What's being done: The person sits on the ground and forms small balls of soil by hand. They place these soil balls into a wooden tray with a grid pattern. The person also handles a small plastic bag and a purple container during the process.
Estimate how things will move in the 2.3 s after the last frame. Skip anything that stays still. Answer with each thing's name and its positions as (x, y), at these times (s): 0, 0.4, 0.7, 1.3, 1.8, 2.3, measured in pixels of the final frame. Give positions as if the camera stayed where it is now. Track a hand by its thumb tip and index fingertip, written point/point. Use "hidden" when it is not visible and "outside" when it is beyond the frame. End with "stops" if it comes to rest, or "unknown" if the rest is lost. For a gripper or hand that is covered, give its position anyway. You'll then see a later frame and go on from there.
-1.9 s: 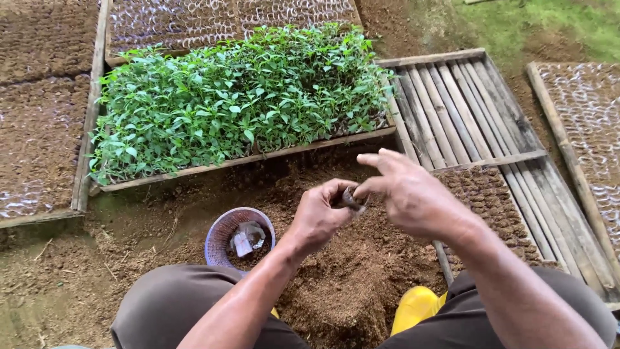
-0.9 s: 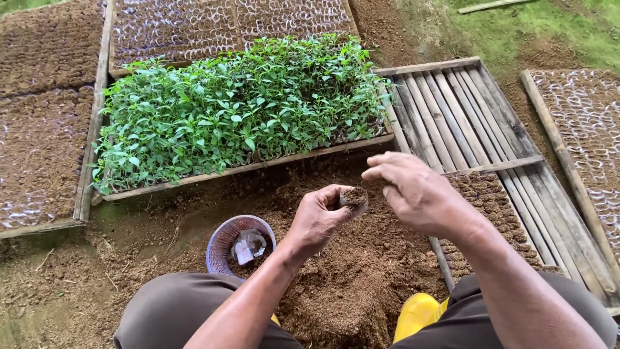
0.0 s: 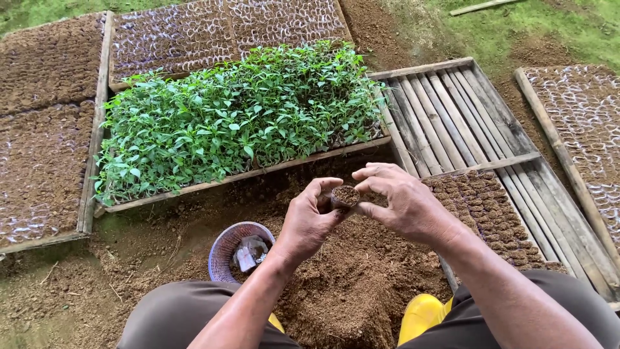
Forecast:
left hand: (353, 212)/(344, 181) (354, 210)/(347, 187) (349, 207)/(344, 189) (354, 207)/(346, 187) (356, 206)/(348, 182) (359, 212)/(354, 192)
right hand: (357, 203)/(353, 197) (354, 199)/(351, 190) (350, 203)/(345, 189) (343, 208)/(346, 195) (361, 204)/(335, 174) (375, 206)/(324, 195)

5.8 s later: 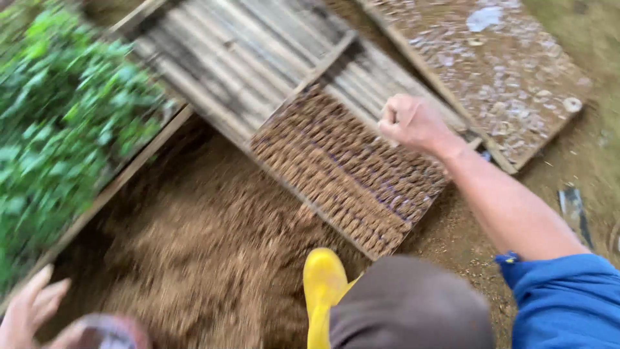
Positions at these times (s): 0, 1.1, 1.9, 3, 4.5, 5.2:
small clear plastic seedling bag: hidden hidden outside (49, 328) (58, 331) (28, 320)
left hand: (83, 330)/(44, 271) outside outside (29, 322)/(46, 324) (23, 316)/(60, 338) outside
right hand: (384, 126)/(393, 130) (192, 307)/(157, 265) (151, 309)/(131, 270) (22, 322)/(33, 310) (26, 295)/(62, 319) (22, 305)/(37, 309)

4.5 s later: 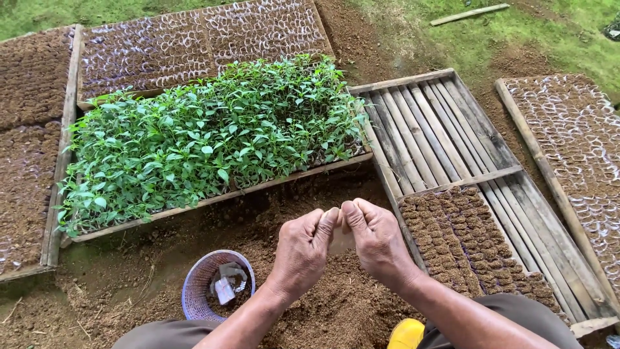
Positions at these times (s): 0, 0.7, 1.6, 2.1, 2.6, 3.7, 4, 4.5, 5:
small clear plastic seedling bag: (340, 236) (334, 219) (327, 227) (334, 215) (334, 212) (340, 214) (337, 217) (336, 219) (331, 211)
left hand: (336, 216)/(331, 240) (324, 209)/(327, 192) (317, 196)/(325, 230) (330, 210)/(332, 209) (329, 215)/(325, 216) (331, 232)/(336, 221) (331, 217)/(328, 226) (331, 218)/(329, 222) (322, 209)/(327, 209)
right hand: (346, 206)/(341, 231) (344, 210)/(337, 217) (332, 217)/(328, 229) (341, 208)/(337, 217) (348, 217)/(346, 220) (341, 219)/(341, 219) (340, 221)/(342, 221) (340, 225)/(344, 227) (348, 216)/(335, 209)

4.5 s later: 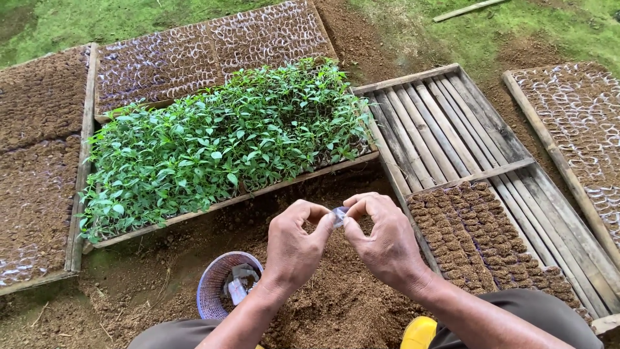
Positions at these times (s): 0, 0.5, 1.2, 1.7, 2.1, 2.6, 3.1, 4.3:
small clear plastic seedling bag: (339, 215) (334, 208) (338, 207) (340, 207) (338, 212) (341, 214) (344, 207) (284, 206)
left hand: (335, 215)/(332, 219) (325, 206)/(330, 206) (342, 220)/(338, 213) (343, 218)/(340, 212) (339, 218)/(336, 209) (336, 223)/(340, 204) (327, 216)/(337, 198) (291, 236)/(292, 209)
right hand: (344, 221)/(348, 223) (350, 212)/(338, 206) (354, 206)/(348, 211) (351, 211)/(346, 212) (352, 211)/(346, 214) (348, 215)/(346, 215) (359, 204)/(352, 211) (318, 258)/(328, 229)

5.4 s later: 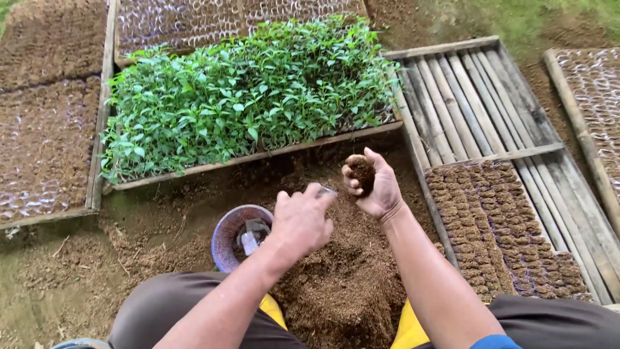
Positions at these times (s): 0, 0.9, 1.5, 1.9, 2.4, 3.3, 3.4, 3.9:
left hand: (326, 222)/(333, 202) (329, 231)/(338, 218) (320, 220)/(327, 201) (303, 212)/(322, 189) (300, 210)/(333, 198) (307, 221)/(326, 210) (307, 221)/(327, 210) (304, 216)/(322, 197)
right hand: (365, 149)/(348, 161) (346, 155)/(346, 176) (345, 156)/(328, 142) (343, 201)/(332, 194) (341, 256)/(344, 248) (349, 196)/(327, 196) (345, 199)/(326, 199) (328, 208)/(326, 209)

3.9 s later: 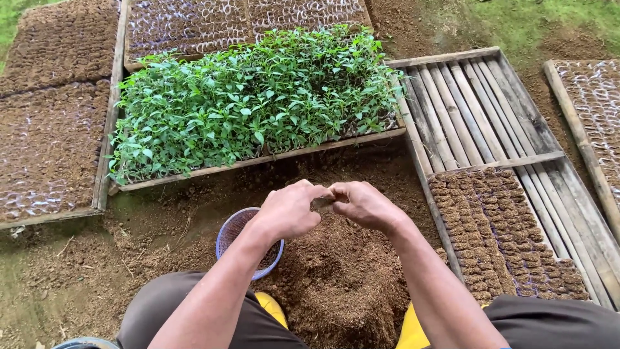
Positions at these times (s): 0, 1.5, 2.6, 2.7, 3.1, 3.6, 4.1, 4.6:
small clear plastic seedling bag: (325, 201) (330, 172) (332, 176) (332, 176) (332, 180) (328, 169) (328, 172) (338, 193)
left hand: (309, 219)/(327, 200) (342, 186)/(340, 170) (338, 191)/(337, 167) (337, 192)/(338, 169) (338, 194)/(337, 174) (339, 183)/(334, 166) (341, 190)/(338, 168) (347, 211)/(347, 188)
right hand: (332, 212)/(330, 213) (353, 181)/(327, 163) (372, 165)/(335, 168) (370, 168)/(335, 172) (365, 169)/(336, 178) (345, 207)/(342, 196) (331, 264)/(332, 256) (381, 154)/(372, 166)

